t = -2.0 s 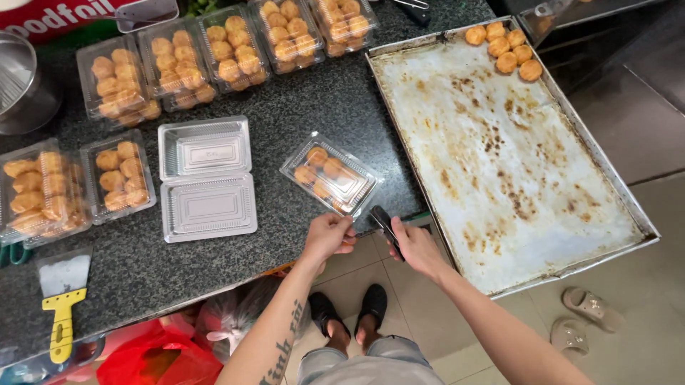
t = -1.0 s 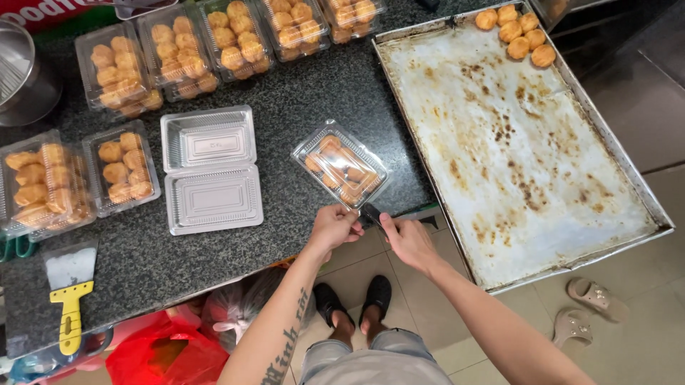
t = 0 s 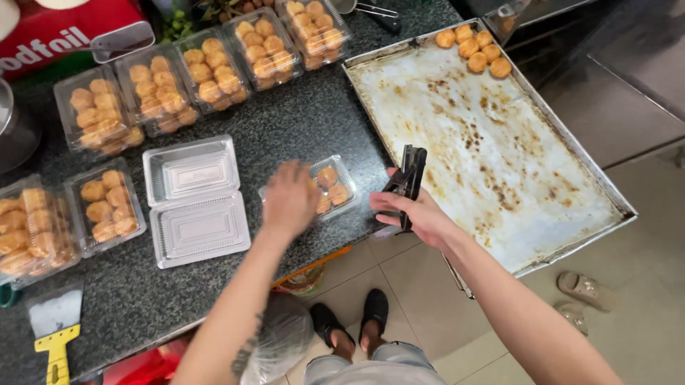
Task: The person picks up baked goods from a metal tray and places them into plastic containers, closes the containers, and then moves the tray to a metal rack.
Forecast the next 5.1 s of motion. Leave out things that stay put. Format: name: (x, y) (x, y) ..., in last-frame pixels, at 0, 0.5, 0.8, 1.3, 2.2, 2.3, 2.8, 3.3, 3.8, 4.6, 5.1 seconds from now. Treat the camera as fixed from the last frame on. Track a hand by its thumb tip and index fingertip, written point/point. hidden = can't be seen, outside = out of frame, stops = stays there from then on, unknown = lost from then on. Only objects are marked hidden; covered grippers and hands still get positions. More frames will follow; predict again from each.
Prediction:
black stapler: (408, 184) (402, 204) (389, 226) (381, 233) (373, 228) (382, 229) (372, 182) (359, 182) stops
clear plastic box of pastries: (321, 189) (313, 209) (310, 211) (316, 211) (315, 207) (316, 206) (305, 216) (308, 189) (362, 140) (163, 185) (84, 198)
left hand: (316, 189)/(304, 167) (342, 205)/(343, 190) (358, 189)/(356, 195) (368, 204)/(368, 206) (366, 204)/(367, 206) (365, 196)/(363, 200) (317, 196)/(295, 191) (293, 168)/(280, 165) (328, 145)/(316, 149) (96, 209)/(99, 201) (36, 224)/(40, 231)
right hand: (388, 192)/(387, 172) (405, 195)/(399, 224) (401, 213)/(390, 242) (392, 226)/(400, 253) (384, 222)/(395, 252) (389, 218)/(392, 250) (369, 199)/(383, 177) (362, 179)/(358, 170) (409, 144)/(405, 133) (153, 169)/(174, 148) (56, 175)/(74, 159)

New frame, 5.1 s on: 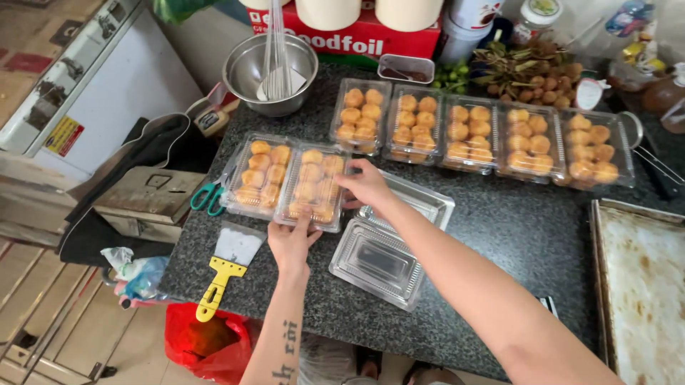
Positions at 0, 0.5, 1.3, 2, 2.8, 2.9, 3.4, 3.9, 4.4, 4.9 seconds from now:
clear plastic clamshell container: hidden hidden (390, 248) (397, 237) (440, 185) (475, 170) (503, 271) (520, 278) stops
stack of open plastic containers: (390, 237) (390, 240) (389, 249) (393, 237) (385, 243) (380, 227) stops
left hand: (307, 208)/(298, 209) (310, 206)/(300, 208) (381, 304)/(373, 283) (412, 309)/(411, 296) (445, 214)/(446, 207) (480, 230)/(488, 216) (508, 339)/(524, 340) (625, 317)/(626, 302) outside (636, 238)/(634, 231)
right hand: (336, 177)/(346, 166) (377, 172)/(381, 165) (463, 219)/(470, 214) (458, 285)/(450, 272) (429, 271)/(436, 285) (441, 270)/(453, 281) (576, 368)/(598, 346) outside outside outside

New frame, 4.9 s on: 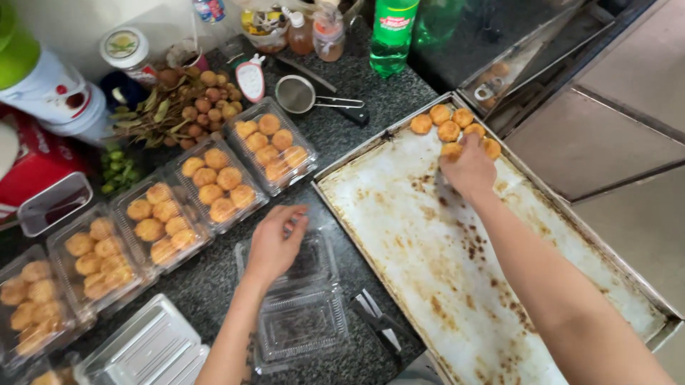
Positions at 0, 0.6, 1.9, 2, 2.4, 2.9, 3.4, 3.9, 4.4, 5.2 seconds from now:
round golden pastry: (452, 152) (265, 262) (271, 279) stops
round golden pastry: (489, 149) (489, 149) (491, 148) (490, 148) (459, 160) (296, 255) (299, 271) stops
round golden pastry: (421, 124) (421, 124) (421, 124) (421, 124) (421, 124) (421, 124) (421, 124) (421, 124) (427, 120) (322, 234)
left hand: (304, 220)/(304, 210) (232, 275)/(213, 260) (359, 197)/(355, 187) (354, 196)/(350, 187) (323, 203)/(319, 193) (250, 260)/(246, 250) (250, 262)/(248, 251) (331, 205)/(329, 195) (329, 182)/(326, 174) (281, 233)/(279, 223)
right hand: (444, 156)/(465, 141) (253, 279)/(259, 254) (488, 152)/(502, 133) (486, 152)/(500, 137) (456, 162)/(468, 144) (284, 268)/(283, 251) (285, 270)/(287, 249) (447, 146)/(457, 133) (428, 115)/(431, 106) (318, 244)/(316, 225)

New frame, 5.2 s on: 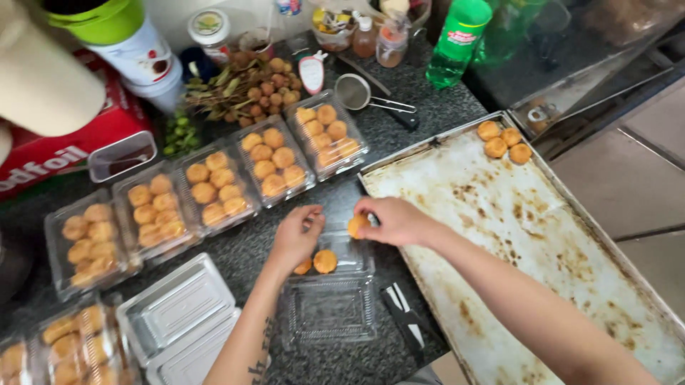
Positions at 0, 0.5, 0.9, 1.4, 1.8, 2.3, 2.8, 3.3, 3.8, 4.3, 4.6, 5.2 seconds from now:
round golden pastry: (358, 226) (358, 252) stops
round golden pastry: (495, 148) (495, 148) (496, 146) (497, 144) (462, 147) (321, 221) (305, 239) (308, 232) stops
round golden pastry: (489, 130) (489, 130) (489, 130) (489, 130) (489, 130) (489, 130) (489, 130) (489, 130) (497, 121) (489, 121) (416, 150) (327, 232)
left hand: (321, 217)/(319, 208) (318, 228)/(315, 217) (374, 190)/(371, 181) (386, 174)/(382, 169) (355, 182)/(352, 175) (284, 228)/(275, 218) (290, 251)/(278, 236) (310, 211)/(304, 201) (382, 167)/(379, 159) (365, 164)/(363, 157) (333, 184)/(331, 177) (279, 238)/(277, 229)
right hand: (357, 232)/(356, 215) (357, 244)/(354, 226) (478, 156)/(485, 142) (492, 144)/(508, 129) (453, 148)/(472, 135) (309, 225)/(323, 211) (288, 244)/(306, 233) (369, 180)/(373, 180) (500, 121)/(510, 106) (488, 116)/(499, 102) (419, 141)/(424, 137) (315, 237)/(328, 224)

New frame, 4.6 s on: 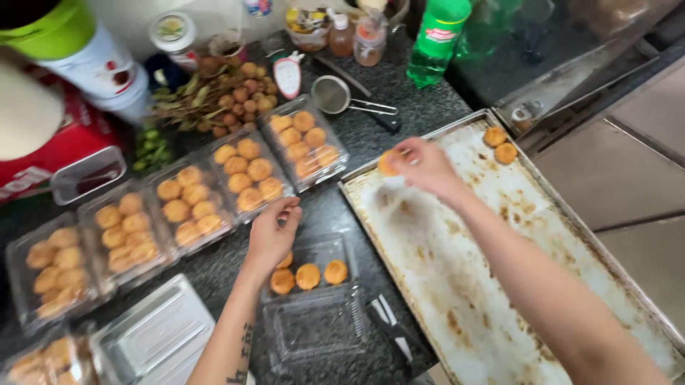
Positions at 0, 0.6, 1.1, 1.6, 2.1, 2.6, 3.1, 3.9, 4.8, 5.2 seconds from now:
round golden pastry: (390, 163) (299, 254) (303, 253) (303, 253) (303, 253) (303, 253) (303, 253) hidden hidden (313, 244)
round golden pastry: (495, 136) (495, 136) (495, 136) (495, 136) (485, 129) (355, 195) (322, 250) (326, 244) stops
round golden pastry: (505, 153) (505, 153) (505, 153) (505, 153) (505, 153) (505, 153) (505, 153) (505, 153) (496, 149) (395, 181)
left hand: (299, 209)/(297, 200) (242, 272)/(240, 261) (300, 234)/(298, 223) (376, 183)/(374, 176) (362, 179)/(358, 173) (303, 212)/(302, 204) (266, 254)/(266, 243) (330, 218)/(329, 209) (343, 210)/(340, 200) (315, 231)/(314, 222)
right hand: (389, 159)/(395, 152) (282, 267)/(296, 251) (385, 200)/(393, 193) (503, 139)/(517, 118) (483, 132)/(497, 112) (355, 195)/(352, 178) (321, 252)/(321, 240) (447, 176)/(448, 163) (496, 160)/(496, 140) (397, 191)/(391, 169)

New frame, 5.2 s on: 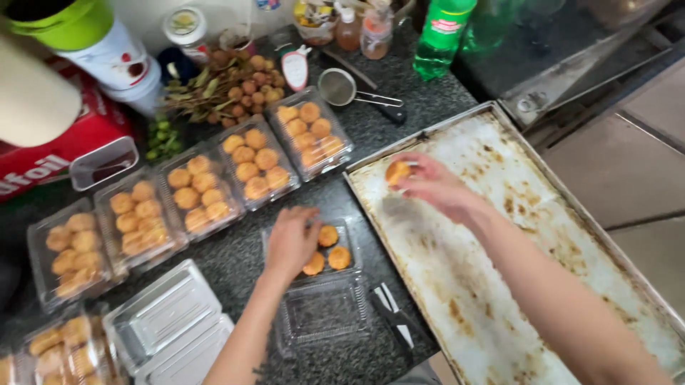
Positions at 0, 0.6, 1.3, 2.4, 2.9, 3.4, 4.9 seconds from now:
black stapler: (395, 319) (395, 319) (395, 319) (383, 309) (399, 333) (430, 376) outside
clear plastic clamshell container: (318, 282) (318, 282) (318, 282) (299, 316) (284, 369) (297, 329) (360, 358)
round golden pastry: (316, 234) hidden hidden (297, 313) (297, 313) hidden hidden
round golden pastry: (327, 235) (322, 237) (313, 240) (318, 315) (318, 315) hidden hidden
round golden pastry: (398, 172) (334, 235) (328, 236) (343, 280) (343, 280) hidden hidden
left hand: (318, 221)/(317, 211) (313, 246)/(316, 236) (309, 249)/(311, 239) outside outside (321, 363)/(296, 329) outside/(372, 371)
right hand: (400, 181)/(395, 160) (336, 247)/(325, 227) (336, 245)/(323, 226) (381, 360)/(397, 325) (401, 338)/(390, 351) (452, 379)/outside outside

